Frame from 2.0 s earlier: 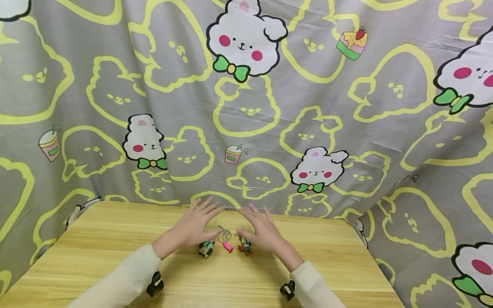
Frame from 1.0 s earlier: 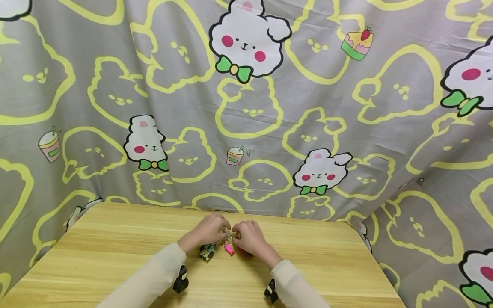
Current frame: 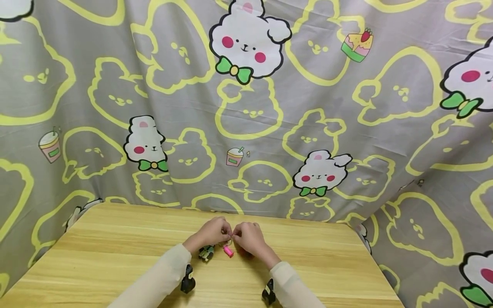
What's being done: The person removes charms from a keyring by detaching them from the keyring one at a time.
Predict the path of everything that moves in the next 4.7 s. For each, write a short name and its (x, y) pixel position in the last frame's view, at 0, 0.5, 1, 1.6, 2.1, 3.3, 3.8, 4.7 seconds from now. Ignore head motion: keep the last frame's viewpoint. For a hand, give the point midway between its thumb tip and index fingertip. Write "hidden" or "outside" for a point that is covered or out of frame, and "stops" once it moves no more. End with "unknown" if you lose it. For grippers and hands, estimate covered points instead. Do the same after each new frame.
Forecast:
orange fox figure charm: hidden (246, 251) (245, 248) (234, 250) (240, 246) stops
keyring with green figure and pink tag: (216, 250) (216, 249) (217, 249) (218, 248) (229, 251) (229, 246) (234, 250) (233, 251)
left hand: (229, 240) (225, 237) (226, 236) (228, 233) (234, 230) stops
right hand: (233, 239) (230, 238) (231, 235) (233, 234) (235, 231) (240, 227) stops

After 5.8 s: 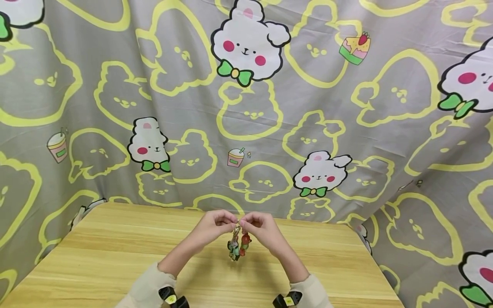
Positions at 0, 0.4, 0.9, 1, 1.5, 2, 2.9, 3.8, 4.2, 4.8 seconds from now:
orange fox figure charm: (245, 243) (247, 240) (245, 239) (245, 239) (243, 235) (248, 236) (246, 237) (248, 237) (253, 248) (252, 256)
keyring with green figure and pink tag: (234, 244) (236, 241) (234, 239) (235, 239) (235, 233) (239, 236) (236, 239) (228, 232) (222, 233) (218, 240)
left hand: (236, 226) (237, 223) (236, 221) (236, 221) (236, 214) (238, 219) (239, 221) (227, 212) (221, 214) (216, 219)
right hand: (239, 225) (239, 223) (239, 220) (241, 219) (242, 216) (243, 219) (243, 218) (248, 219) (251, 232) (252, 238)

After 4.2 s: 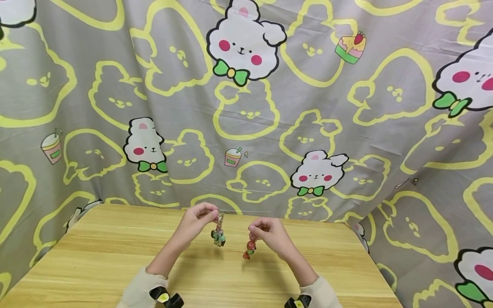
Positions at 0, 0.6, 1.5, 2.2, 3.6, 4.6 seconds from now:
right hand: (249, 232) (249, 238) (248, 225) (247, 227) (248, 233) (233, 220)

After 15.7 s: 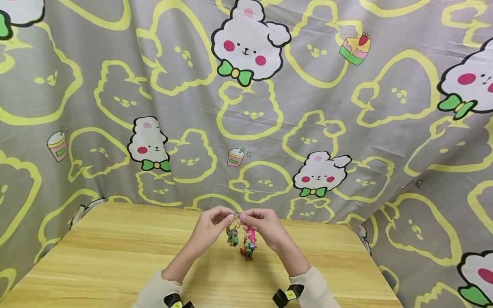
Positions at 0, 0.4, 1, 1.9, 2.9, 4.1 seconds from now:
keyring with green figure and pink tag: (237, 233) (236, 247) (231, 238) (233, 242) (236, 240) (234, 235)
left hand: (235, 218) (237, 227) (234, 218) (237, 229) (237, 223) (234, 217)
right hand: (239, 219) (237, 226) (237, 220) (240, 232) (243, 223) (238, 221)

